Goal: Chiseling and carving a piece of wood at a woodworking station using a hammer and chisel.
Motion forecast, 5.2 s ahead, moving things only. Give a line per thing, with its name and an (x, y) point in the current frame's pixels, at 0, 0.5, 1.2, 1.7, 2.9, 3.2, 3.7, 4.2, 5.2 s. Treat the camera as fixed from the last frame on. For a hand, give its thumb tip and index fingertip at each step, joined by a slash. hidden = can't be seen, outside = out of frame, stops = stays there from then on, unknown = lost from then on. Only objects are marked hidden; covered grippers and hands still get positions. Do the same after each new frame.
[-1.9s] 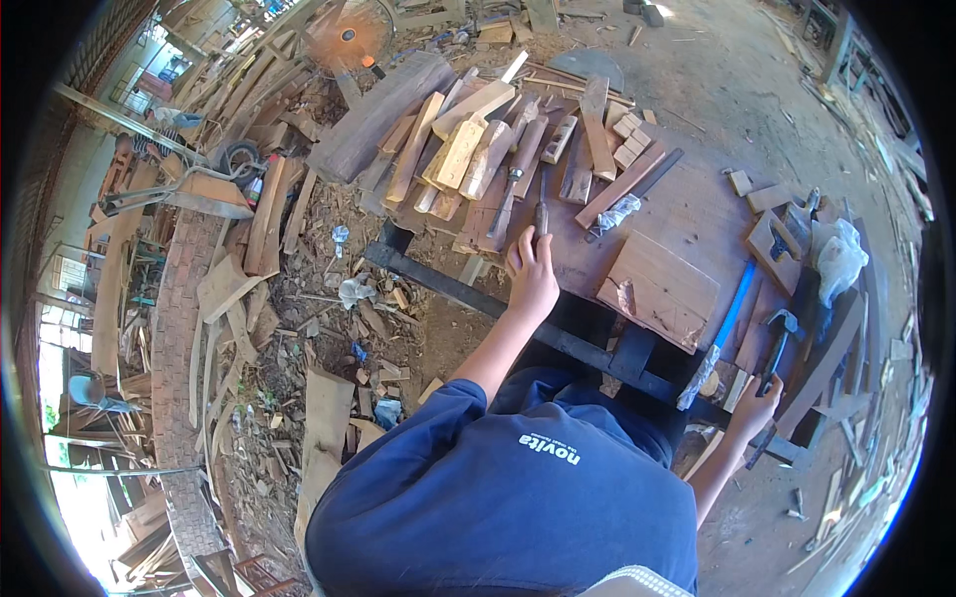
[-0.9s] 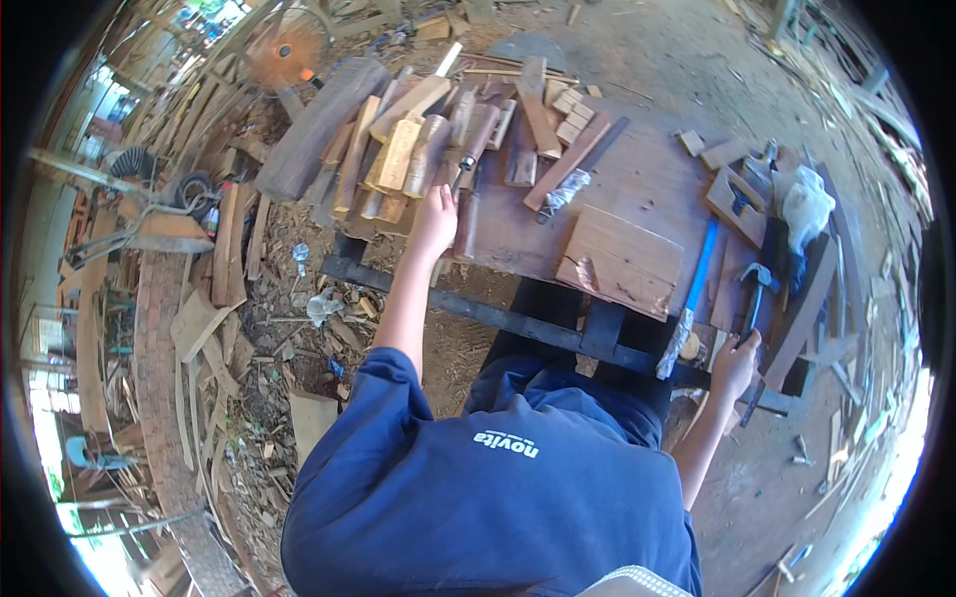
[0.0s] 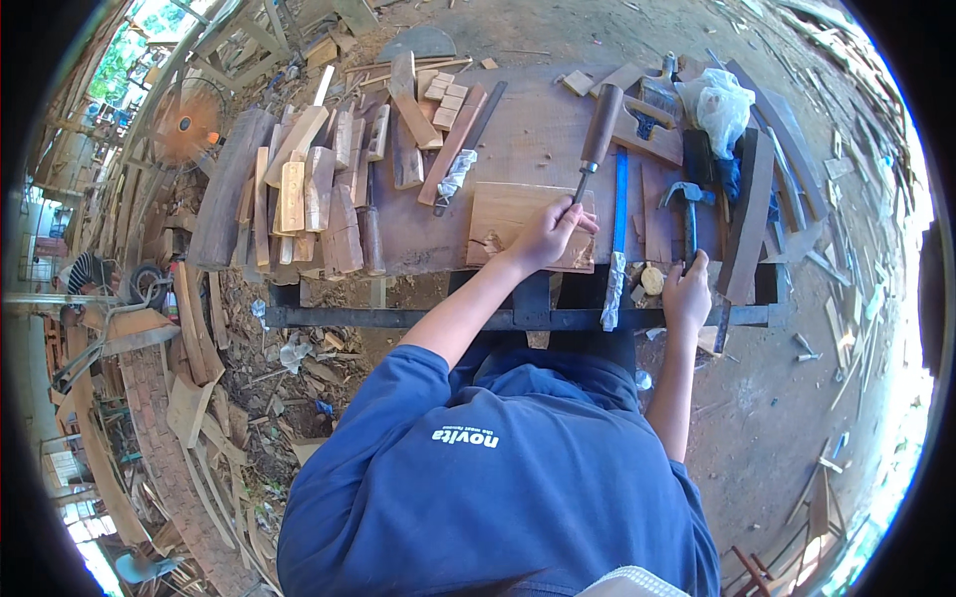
wooden-handled chisel: (592, 157) (594, 206) (647, 263) (636, 168) (507, 259) (513, 270) (569, 283) (572, 291) (525, 240)
square carved wooden board: (530, 225) (502, 220) (515, 217) (525, 227) (544, 235) (543, 232) (535, 233) (530, 219) (513, 205)
left hand: (579, 208)/(586, 219) (551, 241)/(560, 236) (591, 270)/(594, 259) (608, 226)/(603, 224) (501, 212)/(527, 199) (509, 229)/(531, 220) (529, 259)/(528, 228) (546, 260)/(560, 227) (490, 247)/(506, 212)

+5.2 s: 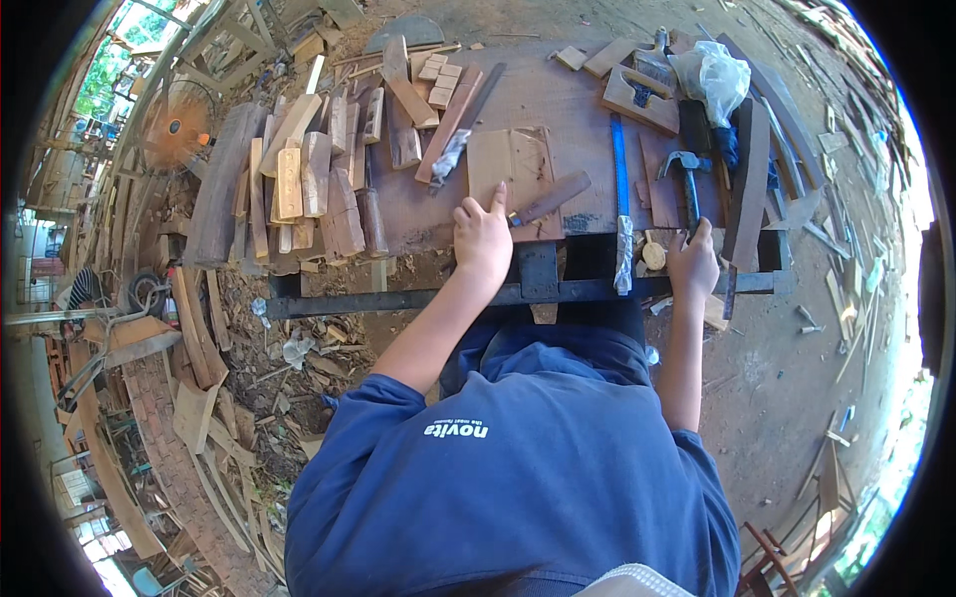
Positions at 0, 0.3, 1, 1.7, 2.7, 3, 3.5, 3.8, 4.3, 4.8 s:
wooden-handled chisel: (529, 213) (548, 224) (667, 269) (679, 261) (680, 254) stops
claw hammer: (692, 199) (692, 199) (694, 205) (694, 205) (694, 205) (694, 205) (694, 205) (694, 205) (719, 196) (768, 385)
square carved wooden board: (514, 179) (532, 191) stops
left hand: (494, 222)/(507, 186) (514, 237)/(527, 207) (650, 242)/(649, 235) (680, 272)/(680, 243) (694, 282)/(695, 253) (694, 280)/(695, 253) (700, 277)/(698, 250) (701, 273)/(696, 247) stops
right hand: (684, 235)/(705, 221) (684, 235)/(706, 222) (787, 302)/(762, 290) (807, 274)/(777, 279) (804, 262)/(775, 281) (809, 256)/(778, 275) (812, 244)/(782, 264) (776, 213)/(759, 219) (700, 214)/(709, 221) (785, 391)/(765, 371)

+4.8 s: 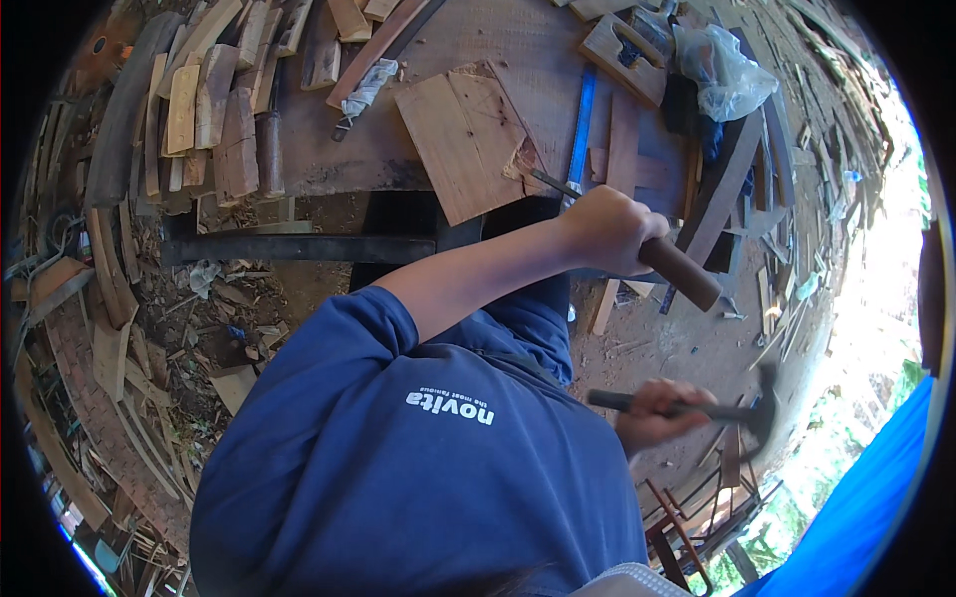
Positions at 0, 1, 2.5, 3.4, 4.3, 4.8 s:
wooden-handled chisel: (635, 239) (618, 198) (618, 187) (608, 178) (476, 95) (489, 105)
claw hammer: (699, 410) (663, 370) (750, 418) (713, 379) (682, 362) (657, 351)
left hand: (647, 262)/(646, 240) (626, 220)/(628, 198) (634, 205)/(633, 184) (629, 198)/(625, 176) (505, 120)/(477, 106) (502, 130)/(476, 117)
right hand: (715, 419)/(699, 394) (671, 367)/(647, 360) (772, 426)/(748, 392) (738, 366)/(710, 361) (701, 354)/(676, 357) (667, 339)/(648, 349)

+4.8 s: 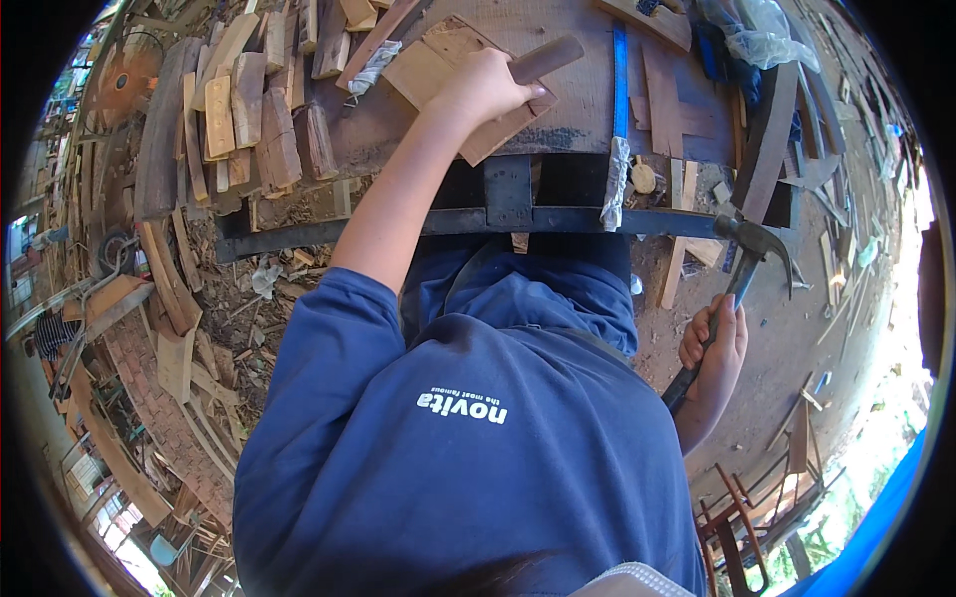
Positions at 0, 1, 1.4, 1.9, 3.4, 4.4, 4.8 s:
claw hammer: (724, 309) (685, 291) (676, 288) (669, 286) (659, 288) stops
right hand: (734, 295)/(716, 307) (684, 276)/(677, 295) (674, 275)/(666, 293) (665, 275)/(657, 292) (649, 277)/(647, 297) stops

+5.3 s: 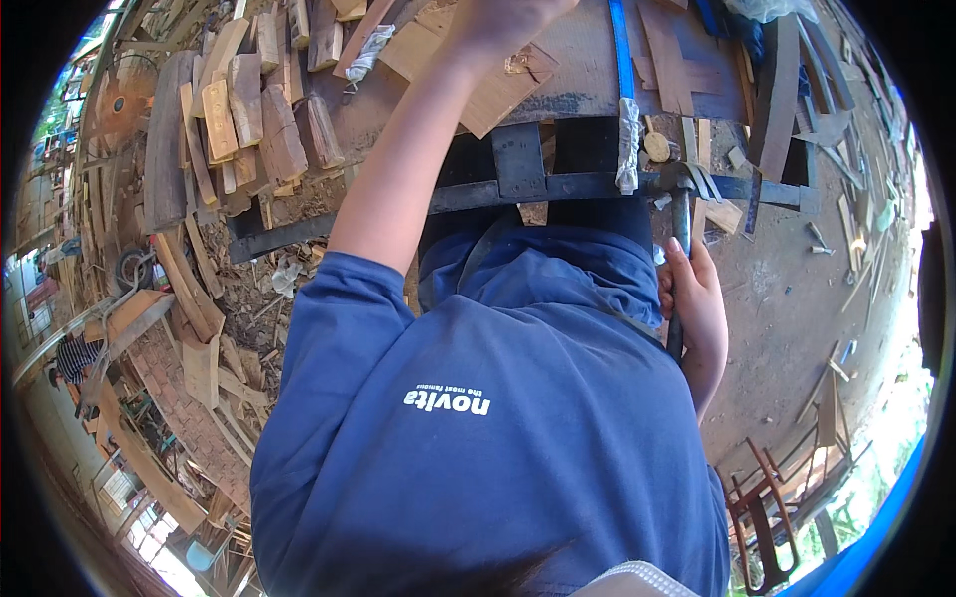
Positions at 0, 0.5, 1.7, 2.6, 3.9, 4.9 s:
wooden-handled chisel: hidden hidden (646, 71) (632, 75) (622, 67) outside
claw hammer: (681, 251) (679, 250) (780, 231) (768, 217) (744, 212) (748, 268)
left hand: outside/(547, 10) outside (676, 84)/(663, 66) (661, 83)/(652, 67) (644, 80)/(636, 66) outside
right hand: (671, 238)/(670, 260) (670, 239)/(666, 257) (827, 227)/(787, 229) (804, 211)/(772, 219) (804, 205)/(768, 199) (760, 253)/(743, 265)

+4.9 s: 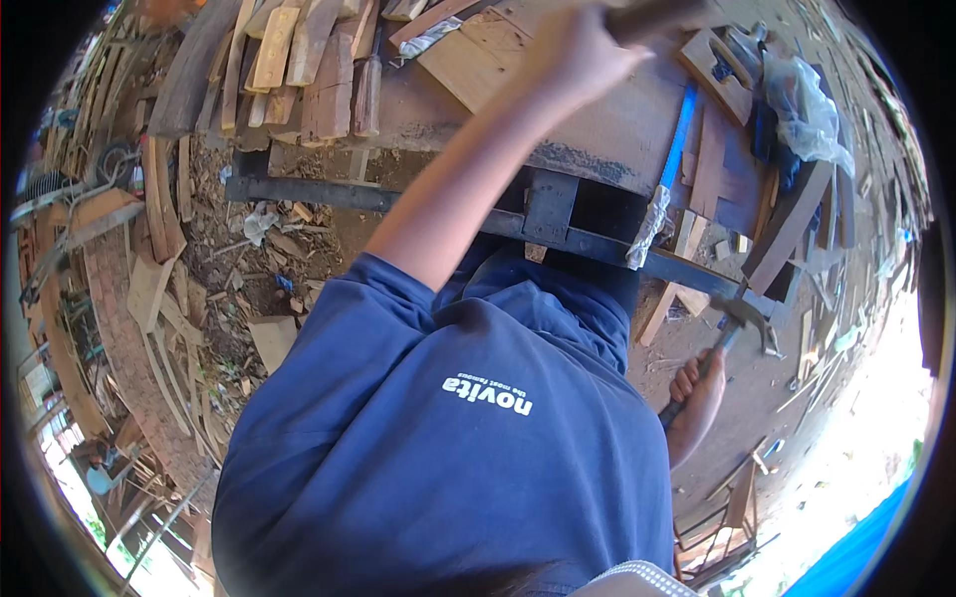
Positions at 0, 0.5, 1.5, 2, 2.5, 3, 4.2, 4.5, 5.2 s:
wooden-handled chisel: (620, 27) (554, 60) (534, 55) (541, 16) outside (512, 64) (519, 70) stops
claw hammer: (711, 358) (670, 319) (668, 324) (669, 328) (672, 327) (671, 328) (655, 303) stops
left hand: (646, 63)/(618, 36) (560, 91)/(540, 67) (561, 82)/(541, 68) (590, 18)/(571, 23) outside (544, 89)/(507, 63) (539, 96)/(515, 73) (540, 101)/(513, 71) (542, 91)/(519, 74)
right hand: (725, 349)/(707, 355) (675, 318)/(657, 333) (673, 317)/(656, 331) (675, 319)/(655, 332) (678, 321)/(658, 336) (679, 320)/(659, 334) (649, 292)/(642, 306) (641, 288)/(638, 303) (642, 288)/(640, 302)

